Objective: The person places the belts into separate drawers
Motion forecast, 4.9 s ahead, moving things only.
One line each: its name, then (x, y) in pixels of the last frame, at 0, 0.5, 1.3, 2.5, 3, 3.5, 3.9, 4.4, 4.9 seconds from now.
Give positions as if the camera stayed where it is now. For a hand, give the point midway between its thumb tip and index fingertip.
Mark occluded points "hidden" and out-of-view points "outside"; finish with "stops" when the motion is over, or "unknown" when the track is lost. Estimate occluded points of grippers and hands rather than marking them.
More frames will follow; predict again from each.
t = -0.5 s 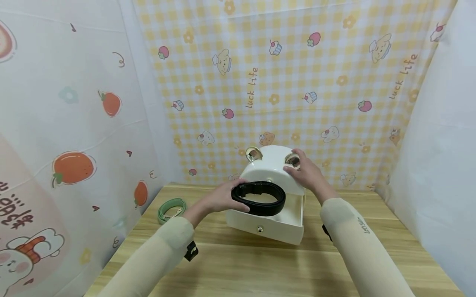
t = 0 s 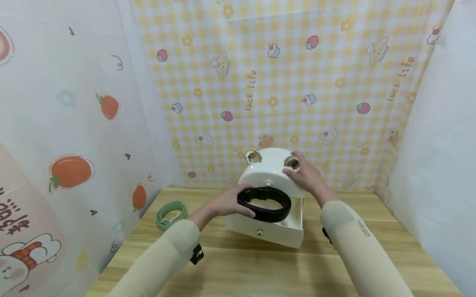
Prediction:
left hand: (253, 202) (257, 202) (263, 208) (253, 192) (243, 195) (240, 211) (243, 225) (251, 236) (257, 236)

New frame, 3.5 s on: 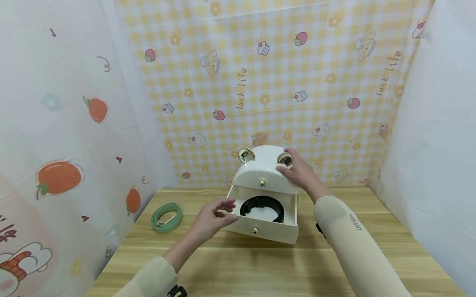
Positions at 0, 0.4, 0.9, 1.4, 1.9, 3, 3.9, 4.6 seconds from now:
cream rectangular drawer with gold knob: (260, 219) (260, 219) (260, 219) (260, 219) (259, 217) (263, 206) (263, 202) (265, 200)
left hand: (234, 210) (237, 224) (246, 234) (252, 234) (254, 233) (258, 215) (260, 207) (262, 202)

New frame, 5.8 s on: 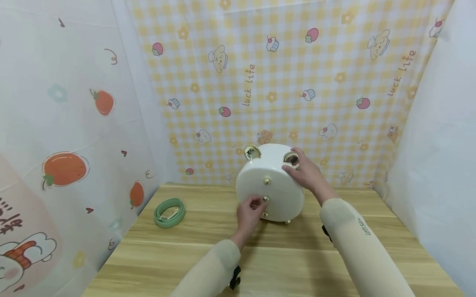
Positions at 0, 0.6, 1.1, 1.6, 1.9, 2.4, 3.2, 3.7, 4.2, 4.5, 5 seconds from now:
cream round-bottomed drawer with gold knob: (268, 214) (268, 214) (268, 214) (267, 214) (267, 214) (267, 214) (263, 222) (261, 229) (260, 232) stops
left hand: (263, 203) (262, 215) (264, 216) (264, 217) (264, 217) (263, 219) (259, 236) (256, 245) (254, 252) (253, 251) (234, 247)

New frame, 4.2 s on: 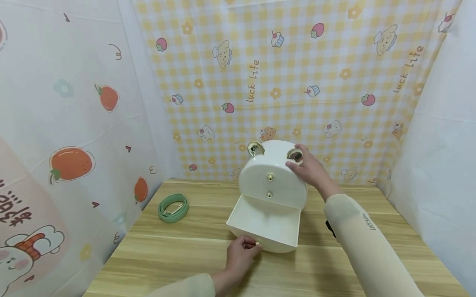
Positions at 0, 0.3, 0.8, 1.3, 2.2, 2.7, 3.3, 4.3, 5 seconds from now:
coiled green belt: (173, 208) (173, 208) (173, 208) (173, 208) (173, 208) (173, 208) (174, 208) (174, 207) (183, 197)
left hand: (257, 248) (256, 247) (237, 243) (217, 227) (184, 201) (164, 199) (164, 208) (166, 213) (174, 201)

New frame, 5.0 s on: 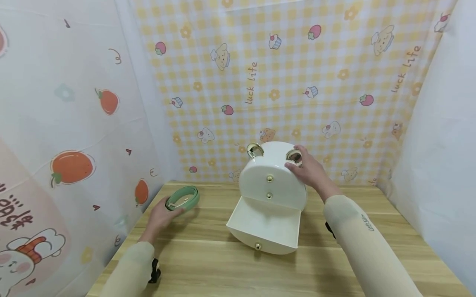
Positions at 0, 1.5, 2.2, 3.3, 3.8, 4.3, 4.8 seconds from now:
coiled green belt: (183, 199) (215, 198) (236, 205) (264, 216) (267, 222) (264, 227) (264, 227)
left hand: (174, 203) (208, 201) (229, 206) (258, 217) (260, 224) (251, 208) (233, 217)

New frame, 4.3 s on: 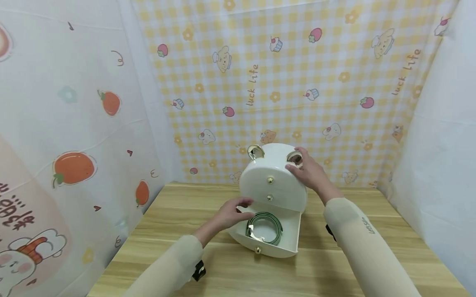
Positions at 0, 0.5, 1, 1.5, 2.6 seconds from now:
left hand: (251, 210) (234, 218) (239, 244) (251, 254) (258, 239)

